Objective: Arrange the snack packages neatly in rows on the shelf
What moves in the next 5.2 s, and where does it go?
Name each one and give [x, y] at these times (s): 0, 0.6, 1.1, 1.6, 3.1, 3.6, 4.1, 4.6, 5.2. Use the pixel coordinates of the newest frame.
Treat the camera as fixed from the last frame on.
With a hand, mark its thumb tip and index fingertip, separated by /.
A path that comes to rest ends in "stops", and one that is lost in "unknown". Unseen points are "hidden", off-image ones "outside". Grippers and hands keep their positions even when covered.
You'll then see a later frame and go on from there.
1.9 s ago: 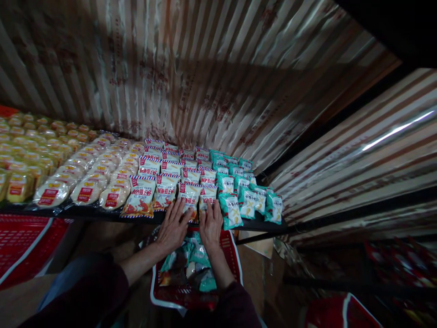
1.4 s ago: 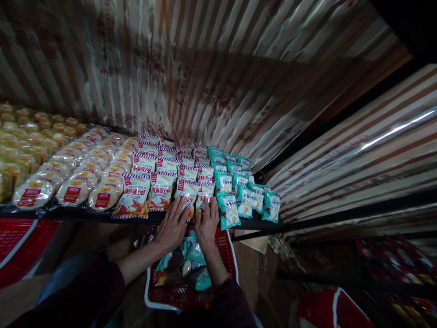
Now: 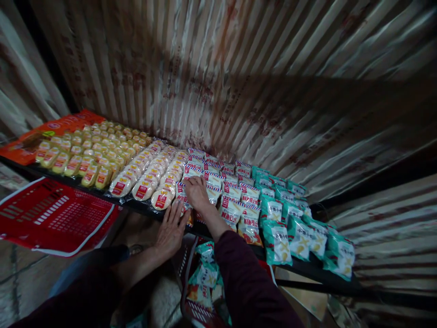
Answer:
left hand: [183, 226]/[190, 210] [177, 215]/[175, 197] [176, 210]/[170, 193] [179, 204]/[170, 186] [143, 184]/[137, 173] [144, 182]/[135, 170] [138, 179]/[128, 168] [141, 178]/[129, 165] [171, 189]/[168, 177]
right hand: [187, 188]/[182, 183] [175, 177]/[173, 174] [165, 174]/[172, 166] [167, 165]/[176, 158] [151, 161]/[159, 155] [152, 159]/[159, 154] [151, 149]/[157, 144] unknown

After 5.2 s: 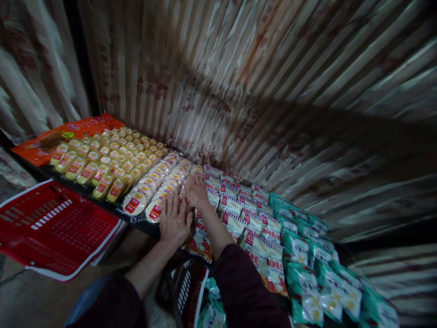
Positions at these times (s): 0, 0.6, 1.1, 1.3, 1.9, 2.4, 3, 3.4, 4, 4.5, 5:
left hand: [189, 212]/[185, 198] [207, 230]/[202, 211] [217, 242]/[213, 221] [222, 246]/[219, 224] [224, 246]/[223, 225] [238, 267]/[245, 245] [240, 267]/[244, 245] [240, 265]/[244, 245] [246, 271]/[256, 252] [254, 283]/[262, 260] [247, 275]/[254, 251]
right hand: [185, 181]/[190, 175] [198, 189]/[203, 181] [205, 185]/[210, 180] [209, 182]/[212, 178] [208, 177]/[210, 174] [236, 194]/[235, 189] [232, 192]/[231, 187] [227, 188]/[227, 183] [246, 192]/[243, 187] [273, 243]/[270, 230] [254, 245]/[258, 232]

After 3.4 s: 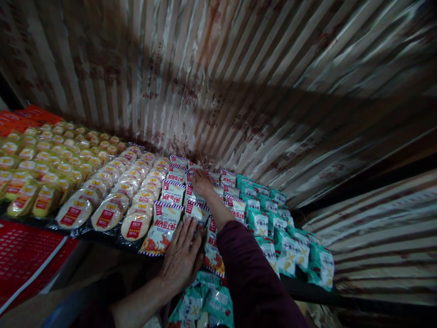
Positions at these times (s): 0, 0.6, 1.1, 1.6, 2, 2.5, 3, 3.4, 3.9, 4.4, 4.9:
left hand: [202, 251]/[205, 231] [209, 256]/[216, 235] [216, 265]/[222, 241] [209, 259]/[215, 235] [197, 262]/[204, 235] [192, 266]/[201, 238] [189, 256]/[197, 233] [186, 254]/[195, 230] [196, 254]/[206, 236] [199, 251]/[203, 235] [202, 253]/[208, 235]
right hand: [192, 176]/[193, 171] [209, 177]/[209, 172] [233, 222]/[232, 210] [216, 228]/[220, 214] [200, 220]/[202, 208] [195, 222]/[195, 209] [197, 219]/[198, 206] [195, 218]/[195, 208] [213, 245]/[220, 229] [211, 245]/[218, 228] [209, 245]/[217, 229]

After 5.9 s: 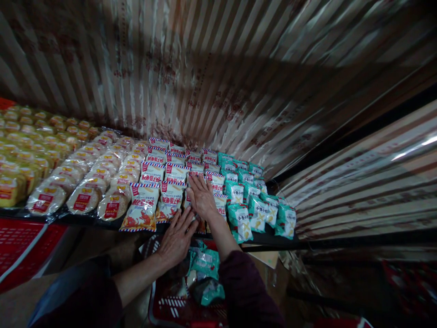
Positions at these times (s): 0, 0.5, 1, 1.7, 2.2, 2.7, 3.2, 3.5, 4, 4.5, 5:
left hand: [192, 235]/[199, 221] [191, 234]/[198, 221] [188, 233]/[199, 219] [193, 237]/[200, 221] [170, 240]/[178, 224] [151, 233]/[152, 214] [153, 231]/[155, 212] [169, 240]/[176, 222] [181, 241]/[184, 221] [185, 243]/[191, 225] [184, 240]/[192, 220]
right hand: [188, 189]/[188, 178] [185, 188]/[188, 177] [190, 189]/[192, 177] [195, 197]/[196, 183] [161, 200]/[159, 187] [146, 196]/[148, 184] [149, 190]/[152, 177] [181, 199]/[184, 186] [174, 200]/[175, 188] [194, 202]/[197, 190] [193, 201]/[198, 189]

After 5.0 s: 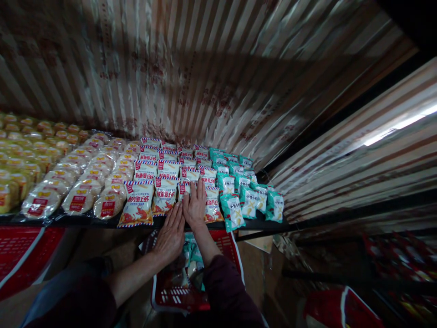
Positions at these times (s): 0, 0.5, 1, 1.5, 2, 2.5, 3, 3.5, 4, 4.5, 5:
white shrimp snack packet: [212, 205] [212, 205] [212, 205] [210, 203] [209, 203] [211, 205] [210, 201] [209, 199] [208, 202] [205, 197] [208, 201]
left hand: [181, 231]/[186, 212] [183, 231]/[189, 212] [187, 237]/[197, 222] [198, 248]/[209, 240] [210, 236]/[218, 226] [209, 243]/[220, 224] [215, 232]/[221, 212] [220, 228]/[222, 212] [214, 223]/[221, 214] [211, 218]/[219, 206] [215, 219]/[221, 202]
right hand: [187, 194]/[191, 182] [194, 198]/[198, 185] [205, 210]/[208, 198] [211, 207]/[211, 196] [216, 200]/[212, 191] [217, 216]/[212, 205] [220, 215]/[214, 204] [220, 194]/[215, 187] [212, 190]/[208, 190] [211, 186]/[208, 186] [208, 176]/[206, 169]

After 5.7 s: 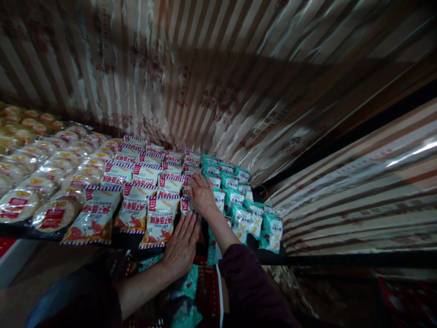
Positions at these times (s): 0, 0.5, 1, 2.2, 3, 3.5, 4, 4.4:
teal snack packet: [221, 234] [221, 234] [221, 234] [221, 234] [222, 231] [223, 225] stops
left hand: [191, 242]/[200, 222] [186, 247]/[189, 229] [182, 245]/[188, 229] [202, 266]/[215, 247] [226, 270]/[231, 245] [226, 256]/[230, 233] stops
right hand: [189, 187]/[188, 179] [176, 201]/[170, 192] [178, 199]/[170, 194] [224, 247]/[231, 231] [225, 248]/[234, 232] [226, 240]/[232, 225] [223, 235]/[229, 223] [221, 239]/[226, 226]

